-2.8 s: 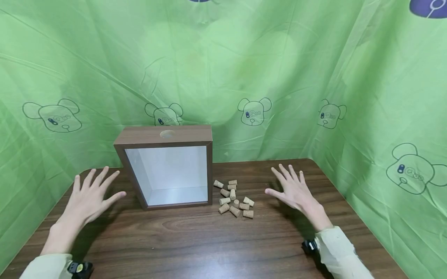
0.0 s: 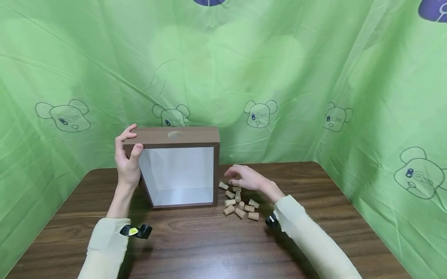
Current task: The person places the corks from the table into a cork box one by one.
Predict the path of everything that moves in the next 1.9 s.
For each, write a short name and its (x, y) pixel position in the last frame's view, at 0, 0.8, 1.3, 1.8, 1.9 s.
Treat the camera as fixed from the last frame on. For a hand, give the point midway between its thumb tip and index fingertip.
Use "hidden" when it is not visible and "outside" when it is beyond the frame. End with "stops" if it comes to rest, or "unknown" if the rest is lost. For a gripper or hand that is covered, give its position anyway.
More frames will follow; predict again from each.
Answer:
wine cork: (223, 186) (224, 185) (225, 179) (229, 162) (230, 159)
right hand: (226, 180) (220, 186) (223, 178) (229, 162) (230, 158)

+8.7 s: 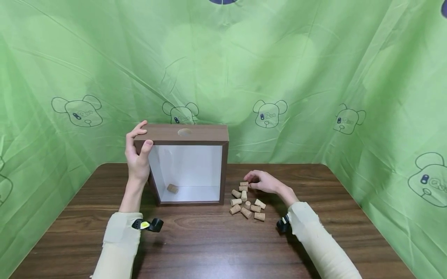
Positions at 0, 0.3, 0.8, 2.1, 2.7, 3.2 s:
wine cork: (244, 184) (244, 184) (246, 182) (244, 157) (238, 140) (222, 128)
right hand: (246, 183) (246, 184) (248, 182) (248, 158) (242, 139) (227, 129)

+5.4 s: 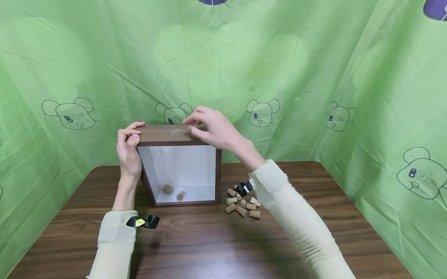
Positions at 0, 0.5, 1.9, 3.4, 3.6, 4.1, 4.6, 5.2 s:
wine cork: hidden (239, 187) (239, 187) (238, 187) (239, 186) (240, 183) (242, 175) (241, 164)

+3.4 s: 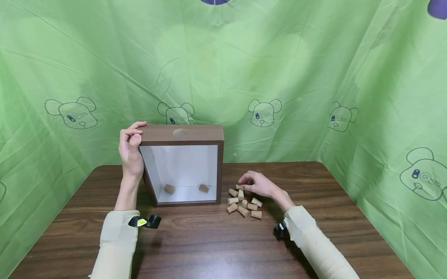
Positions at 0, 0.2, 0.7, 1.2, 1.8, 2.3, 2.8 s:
wine cork: (240, 187) (240, 186) (242, 183) (243, 175) (242, 164) (240, 152) (235, 136)
right hand: (240, 186) (240, 187) (241, 184) (243, 176) (243, 165) (241, 155) (238, 140)

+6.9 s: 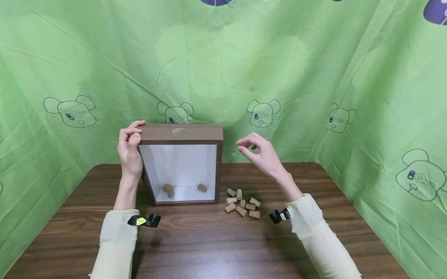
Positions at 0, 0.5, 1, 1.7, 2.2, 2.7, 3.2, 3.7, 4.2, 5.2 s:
wine cork: (239, 195) (239, 195) (239, 195) (239, 195) (239, 194) (239, 193) (241, 185) (241, 178) (241, 168) (237, 144)

